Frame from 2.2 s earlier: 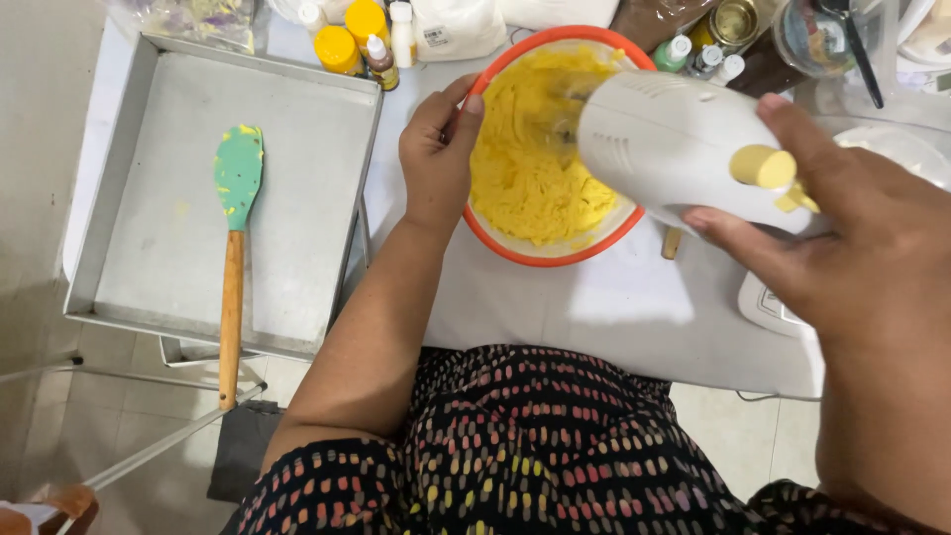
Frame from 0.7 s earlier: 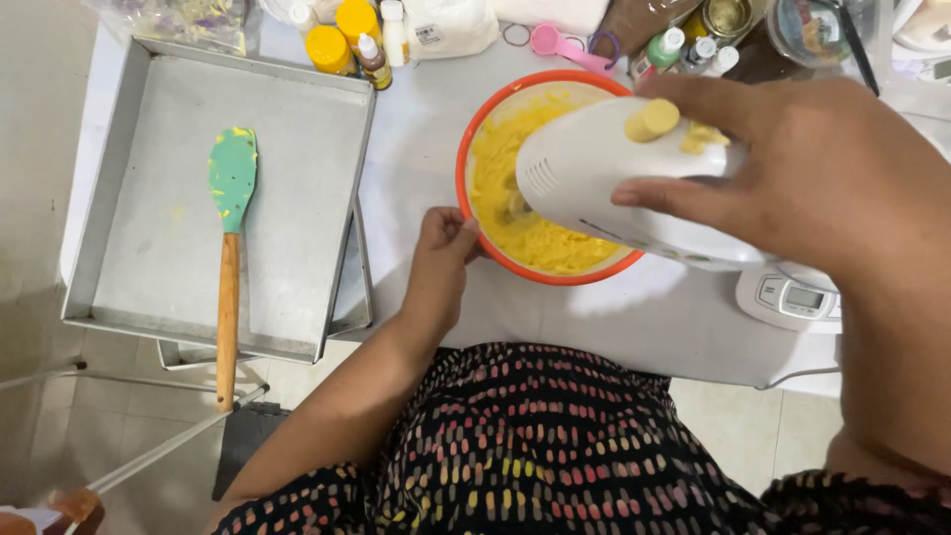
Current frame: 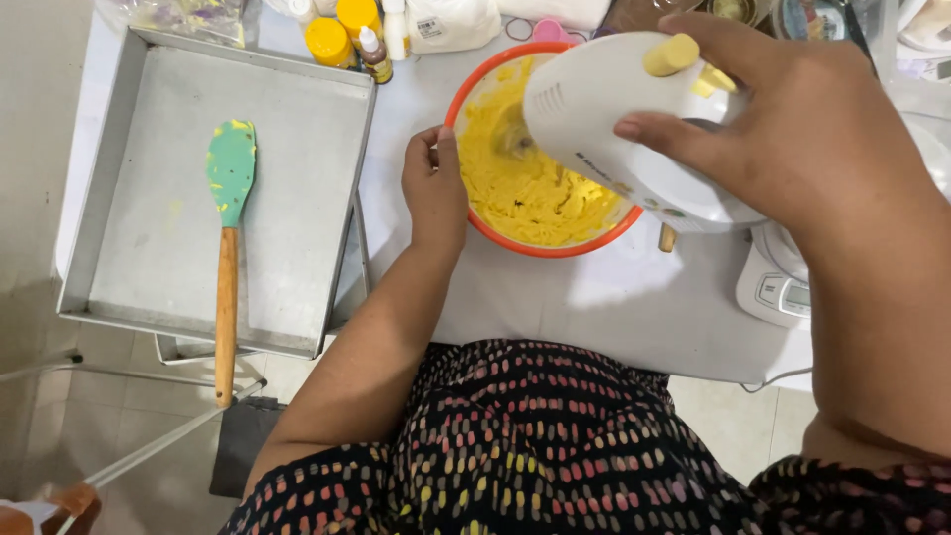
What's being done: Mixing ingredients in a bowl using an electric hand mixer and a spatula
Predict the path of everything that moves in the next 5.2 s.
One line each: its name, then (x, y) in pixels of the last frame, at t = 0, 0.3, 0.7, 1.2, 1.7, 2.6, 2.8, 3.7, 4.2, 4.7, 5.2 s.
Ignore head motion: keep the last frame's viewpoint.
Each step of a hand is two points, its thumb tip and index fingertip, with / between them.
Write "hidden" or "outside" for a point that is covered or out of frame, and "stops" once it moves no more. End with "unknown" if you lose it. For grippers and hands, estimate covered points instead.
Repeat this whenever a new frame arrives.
white electric hand mixer: (632, 126) (650, 177) (648, 173) (632, 170) (625, 176) (636, 203) (635, 166) (648, 151) (676, 190) (648, 136) (648, 168)
orange-rimmed mixing bowl: (545, 149) (542, 145) (551, 118) (552, 120) (554, 122) (554, 121) (558, 124) (554, 124) stops
left hand: (443, 132)/(453, 138) (441, 114)/(449, 115) (458, 71)/(466, 66) (449, 78)/(461, 71) (452, 79)/(465, 73) (455, 79)/(469, 71) (461, 83)/(471, 73) (455, 87)/(463, 76) (450, 75)/(463, 72) stops
right hand: (630, 128)/(673, 25) (658, 190)/(685, 84) (660, 222)/(694, 95) (651, 239)/(682, 118) (628, 238)/(684, 128) (629, 266)/(677, 174) (620, 242)/(680, 146) (651, 190)/(731, 87) (685, 236)/(728, 124) (651, 179)/(717, 66) (655, 216)/(709, 100)

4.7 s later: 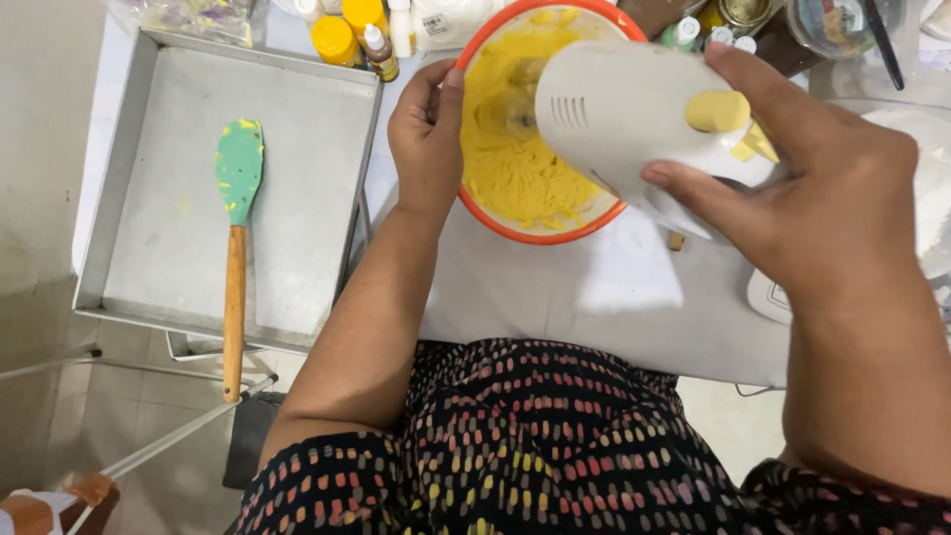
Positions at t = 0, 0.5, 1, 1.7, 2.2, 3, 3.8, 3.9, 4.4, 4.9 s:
white electric hand mixer: (651, 131) (651, 164) (655, 184) (648, 141) (687, 167) (618, 159) (644, 178) (627, 151) (659, 183) (694, 170)
orange-rimmed mixing bowl: (554, 119) (554, 119) (553, 121) (553, 143) (549, 144) (537, 113) (558, 116) stops
left hand: (454, 75)/(465, 69) (451, 77)/(463, 73) (444, 81)/(458, 79) (464, 86)/(474, 86) (456, 206)/(466, 218) (431, 112)/(441, 91) (449, 103)/(452, 75) stops
right hand: (654, 175)/(722, 57) (659, 213)/(715, 93) (667, 226)/(702, 113) (652, 163)/(690, 49) (681, 187)/(695, 68) (618, 222)/(626, 121) (656, 238)/(687, 115) (645, 213)/(687, 81) (669, 242)/(702, 121) (699, 217)/(756, 102)

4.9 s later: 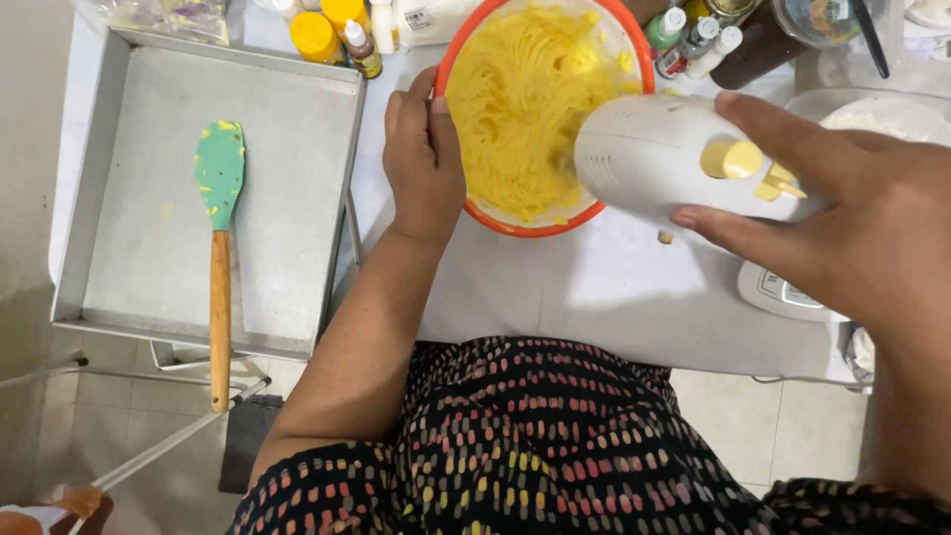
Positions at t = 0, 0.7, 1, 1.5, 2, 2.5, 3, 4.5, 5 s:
white electric hand mixer: (684, 163) (700, 157) (623, 153) (684, 151) (620, 119) (665, 172) (662, 94) (650, 114) (683, 175)
left hand: (435, 105)/(432, 70) (435, 103)/(432, 73) (435, 104)/(435, 73) (427, 119)/(427, 89) (421, 131)/(427, 100) (419, 126)/(426, 100) (431, 133)/(428, 103) (443, 129)/(439, 91) (426, 132)/(429, 101)
right hand: (689, 211)/(744, 94) (702, 210)/(751, 85) (640, 221)/(681, 84) (684, 200)/(739, 75) (621, 156)/(683, 37) (674, 217)/(712, 93) (663, 114)/outside (657, 150)/(727, 33) (696, 212)/(731, 87)

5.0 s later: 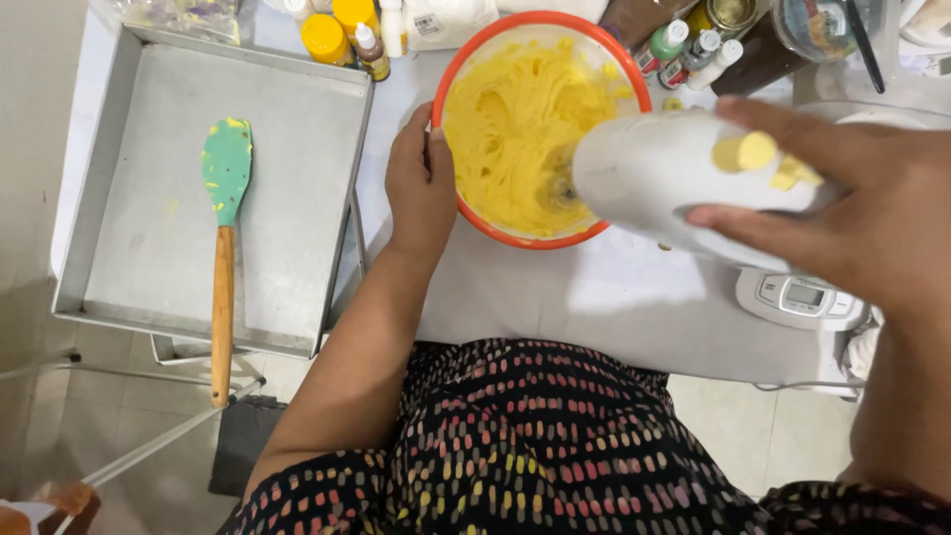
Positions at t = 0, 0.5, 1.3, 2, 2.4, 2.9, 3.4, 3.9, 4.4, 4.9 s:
white electric hand mixer: (687, 181) (628, 111) (671, 138) (601, 129) (697, 140) (647, 134) (665, 146) (669, 142) (665, 155) (672, 166)
orange-rimmed mixing bowl: (541, 129) (544, 133) (555, 133) (529, 136) (534, 137) (556, 158) stops
left hand: (434, 134)/(437, 104) (446, 136)/(445, 103) (458, 134)/(454, 102) (426, 145)/(446, 127) (428, 147)/(436, 127) (450, 152)/(458, 135) (450, 153)/(459, 134) (451, 153)/(461, 134) (451, 156)/(458, 137) (460, 161)/(465, 105)
right hand: (699, 218)/(734, 96) (641, 148)/(691, 13) (675, 169)/(739, 49) (596, 142)/(618, 31) (670, 139)/(714, 33) (626, 122)/(630, 30) (679, 140)/(723, 67) (676, 124)/(724, 62) (684, 139)/(706, 67) (695, 168)/(732, 65)

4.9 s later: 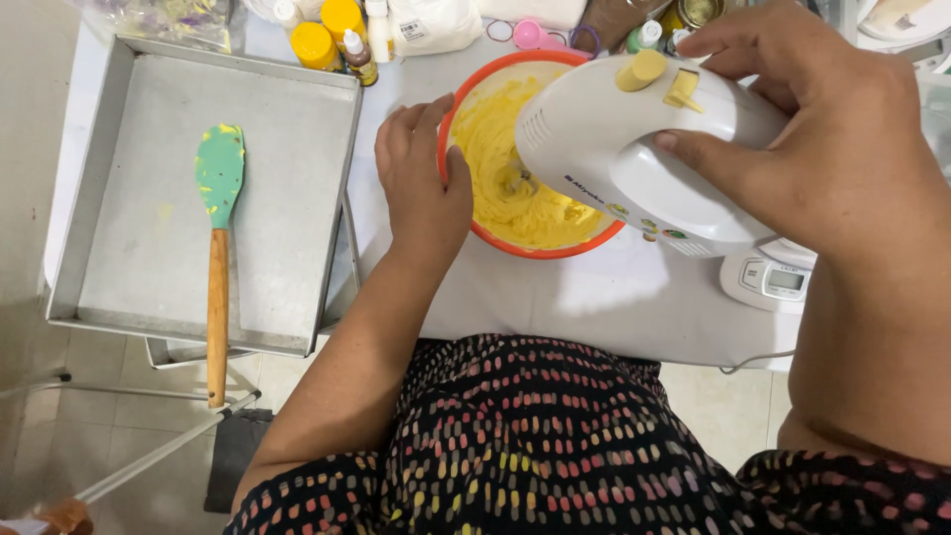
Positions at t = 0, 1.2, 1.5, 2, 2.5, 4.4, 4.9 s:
white electric hand mixer: (646, 149) (692, 171) (685, 197) (686, 224) (669, 233) hidden hidden
metal beater: (520, 171) (534, 162) hidden hidden hidden (604, 211) (604, 211)
metal beater: (511, 186) (533, 187) hidden hidden hidden (581, 233) (581, 233)
left hand: (447, 157)/(450, 102) (492, 178)/(514, 109) (560, 197)/(571, 124) (567, 195)/(575, 163) (550, 188)/(571, 175) (551, 215)/(596, 162) (499, 104)/(589, 91)
right hand: (667, 149)/(695, 51) (724, 175)/(794, 66) (707, 211)/(769, 120) (749, 166)/(748, 263) (712, 200)/(703, 279) unknown

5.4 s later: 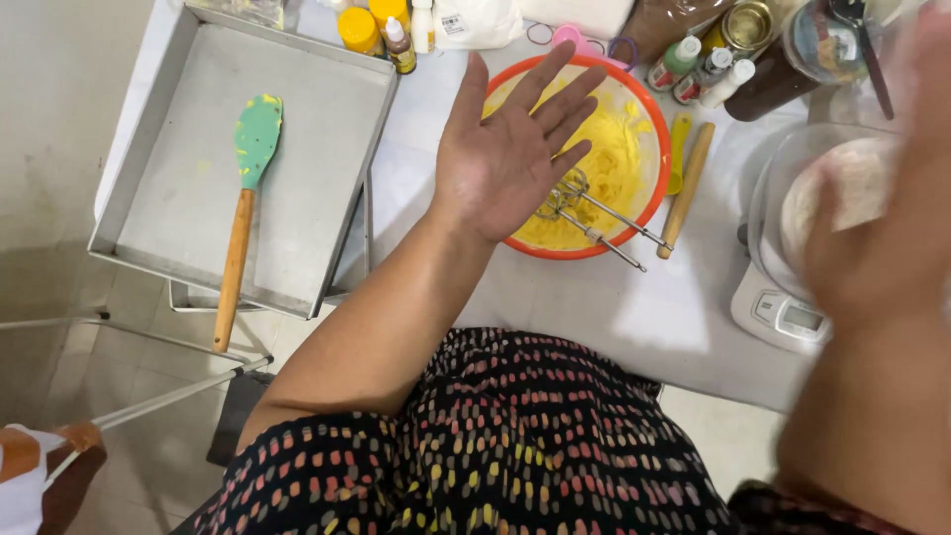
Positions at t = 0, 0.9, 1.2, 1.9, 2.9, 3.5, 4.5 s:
green spatula with wooden handle: (242, 220) (242, 220) (242, 220) (242, 220) (242, 220) (242, 220) (202, 207)
left hand: (479, 55)/(575, 40) (495, 67)/(574, 45) (461, 58)/(542, 53) (502, 72)/(505, 114) outside/(397, 3) (460, 81)/(491, 37) (194, 237)/(169, 231)

